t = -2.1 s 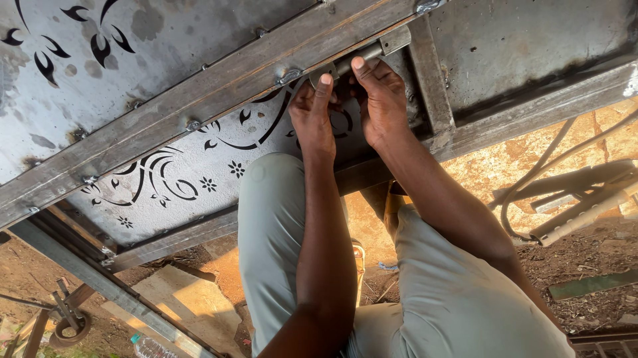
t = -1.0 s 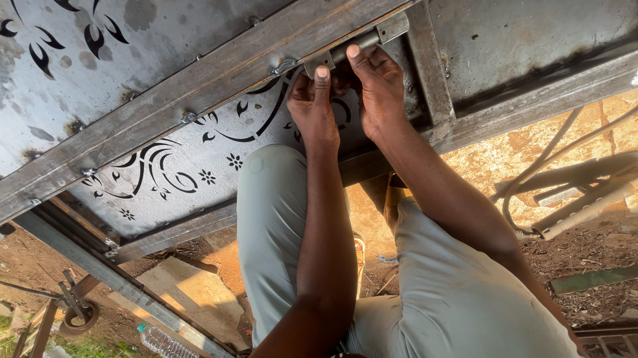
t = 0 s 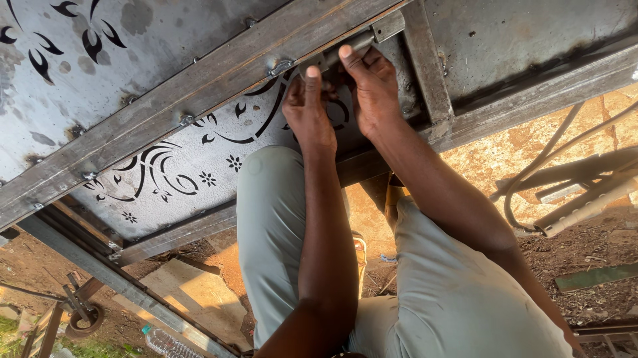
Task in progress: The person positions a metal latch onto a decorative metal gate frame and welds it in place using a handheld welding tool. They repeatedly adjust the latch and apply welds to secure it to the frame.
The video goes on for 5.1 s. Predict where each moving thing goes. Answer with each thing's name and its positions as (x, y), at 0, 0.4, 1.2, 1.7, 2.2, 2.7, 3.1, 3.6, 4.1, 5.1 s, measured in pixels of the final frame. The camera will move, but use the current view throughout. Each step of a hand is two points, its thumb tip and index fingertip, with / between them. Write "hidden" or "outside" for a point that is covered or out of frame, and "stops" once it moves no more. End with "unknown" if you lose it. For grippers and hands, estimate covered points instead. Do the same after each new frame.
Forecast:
square metal latch block: (312, 67) (307, 71) (369, 67) (380, 72) (387, 74) (370, 87) (310, 72) (304, 67) (304, 63) (305, 61)
cylindrical metal latch bolt: (348, 50) (344, 57) (448, 86) (422, 84) (421, 81) (413, 96) (343, 47) (339, 44) (340, 43) (344, 41)
left hand: (310, 70)/(319, 78) (299, 72)/(315, 78) (341, 61)/(375, 68) (379, 69)/(381, 84) (397, 75)/(392, 83) (371, 92)/(374, 80) (304, 77)/(316, 78) (301, 70)/(312, 78) stops
right hand: (341, 56)/(348, 65) (339, 67)/(343, 60) (430, 99)/(447, 73) (425, 97)/(437, 74) (424, 92)/(433, 75) (422, 91)/(419, 66) (378, 103)/(374, 96) (356, 112)/(353, 106) stops

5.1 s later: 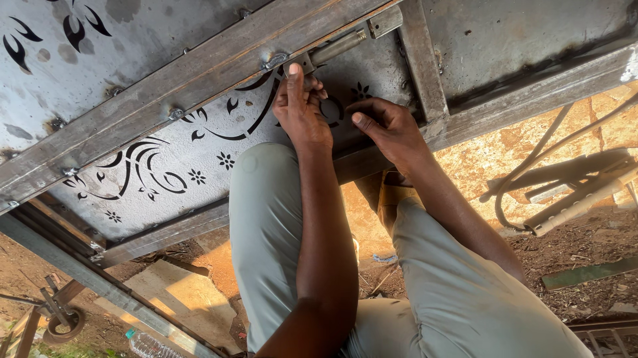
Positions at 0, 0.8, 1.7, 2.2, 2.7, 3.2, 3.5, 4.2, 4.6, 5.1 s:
square metal latch block: (299, 65) (300, 65) (301, 64) (306, 64) (303, 62) (306, 62) (307, 65) (307, 65) (310, 68) (314, 69)
left hand: (294, 70)/(308, 83) (297, 71)/(308, 84) (299, 69)/(310, 75) (304, 69)/(312, 69) (299, 66)/(310, 79) (299, 68)/(311, 75) (301, 69)/(313, 76) (308, 68)/(316, 77) (314, 68)/(320, 74) (315, 71)/(319, 76)
right hand: (354, 118)/(350, 111) (354, 117)/(350, 111) (355, 117)/(352, 110) (355, 118)/(352, 110) (354, 118)/(352, 110) (355, 117)/(351, 111) (353, 119)/(351, 112) (350, 117)/(346, 110) (344, 64)/(344, 69) (344, 55)/(351, 67)

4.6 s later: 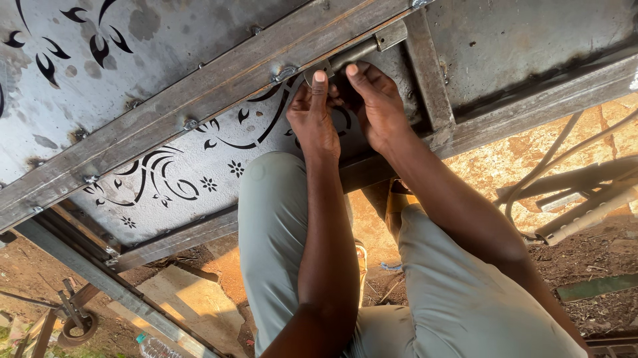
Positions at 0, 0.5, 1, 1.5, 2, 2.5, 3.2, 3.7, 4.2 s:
right hand: (351, 70)/(351, 75) (351, 62)/(358, 73) (356, 61)/(367, 79) (357, 59)/(367, 77) (356, 56)/(364, 70) (351, 58)/(361, 70) (351, 61)/(362, 71) (350, 61)/(361, 73) (348, 62)/(357, 69)

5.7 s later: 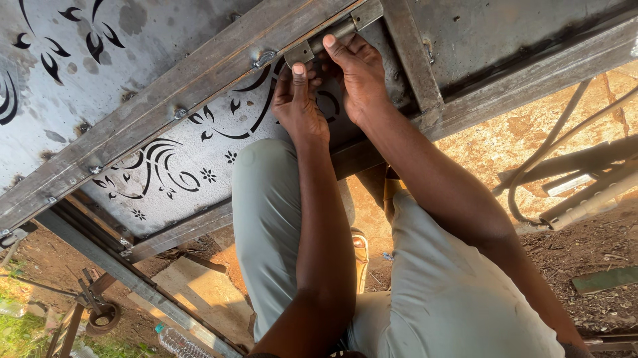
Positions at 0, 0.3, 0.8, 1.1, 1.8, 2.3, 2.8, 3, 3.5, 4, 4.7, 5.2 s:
square metal latch block: (298, 56) (299, 54) (297, 58) (298, 52) (294, 45) (282, 55) (272, 53) (268, 60) (280, 54) stops
cylindrical metal latch bolt: (332, 37) (333, 35) (331, 37) (331, 31) (325, 25) (311, 37) (298, 38) (293, 45) (306, 40) (306, 44) (311, 44) (313, 44)
welding electrode holder with rod: (584, 202) (584, 202) (584, 202) (584, 202) (593, 181) (555, 200) (345, 269) (296, 255) (265, 248) (265, 244) (261, 252) (257, 249)
left hand: (300, 67)/(299, 62) (301, 67)/(299, 62) (301, 68)/(299, 66) (300, 64)/(303, 67) (307, 70)/(300, 53) (317, 84)/(292, 62) (321, 68)/(289, 53) (329, 73)/(288, 58) (343, 73)/(295, 62) (344, 75)/(294, 64) (347, 77)/(299, 59) (347, 76)/(304, 61)
right hand: (327, 41)/(332, 49) (327, 39)/(336, 47) (325, 41)/(331, 43) (390, 81)/(387, 72) (575, 178)/(581, 180) (559, 191)/(606, 153) (440, 233)/(422, 174) (394, 218)/(379, 162) (359, 206)/(354, 151) (354, 209)/(355, 155) (350, 214)/(349, 161) (344, 210)/(349, 157)

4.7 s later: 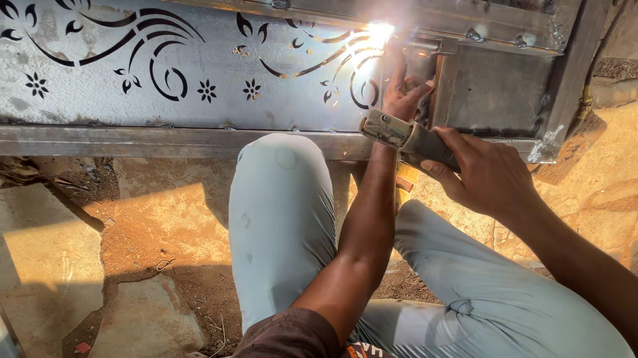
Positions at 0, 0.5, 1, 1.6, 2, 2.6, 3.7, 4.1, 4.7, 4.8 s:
square metal latch block: (396, 41) (398, 39) (400, 37) (399, 42) (411, 47) stops
welding electrode holder with rod: (411, 139) (413, 135) (462, 151) (503, 174) (496, 171) (480, 156) (477, 152) (468, 168) (459, 159) (456, 159)
left hand: (430, 85)/(396, 50) (428, 84)/(393, 55) (430, 86)/(393, 55) (412, 93)/(386, 57) (391, 103)/(378, 77) (376, 118)/(376, 102) (377, 122)/(380, 107) (398, 150)/(400, 142) (407, 163)/(403, 148) (406, 164)/(403, 148)
right hand: (424, 167)/(440, 131) (424, 162)/(441, 129) (463, 177)/(473, 145) (462, 197)/(479, 170) (437, 189)/(468, 164) (428, 177)/(454, 160) (425, 174)/(453, 156) (420, 186)/(443, 165) (414, 181)/(435, 153) (414, 182)/(434, 154)

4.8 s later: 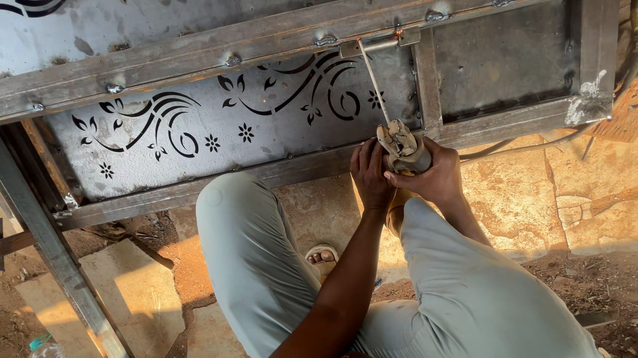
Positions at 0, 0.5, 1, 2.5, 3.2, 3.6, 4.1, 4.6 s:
welding electrode holder with rod: (404, 150) (428, 148) (397, 146) (453, 153) (446, 123) (446, 120) (449, 120) (488, 116)
left hand: (387, 156)/(380, 141) (389, 158)/(379, 138) (392, 159)/(378, 137) (375, 134)/(375, 115) (398, 134)/(409, 128) (420, 154)/(416, 132) (424, 158)/(419, 133) (446, 171)/(440, 142)
right hand: (390, 175)/(406, 142) (405, 170)/(425, 140) (385, 169)/(403, 138) (417, 170)/(446, 149) (418, 145)/(442, 118) (418, 144)/(443, 120) (419, 144)/(444, 124) (441, 153)/(470, 117)

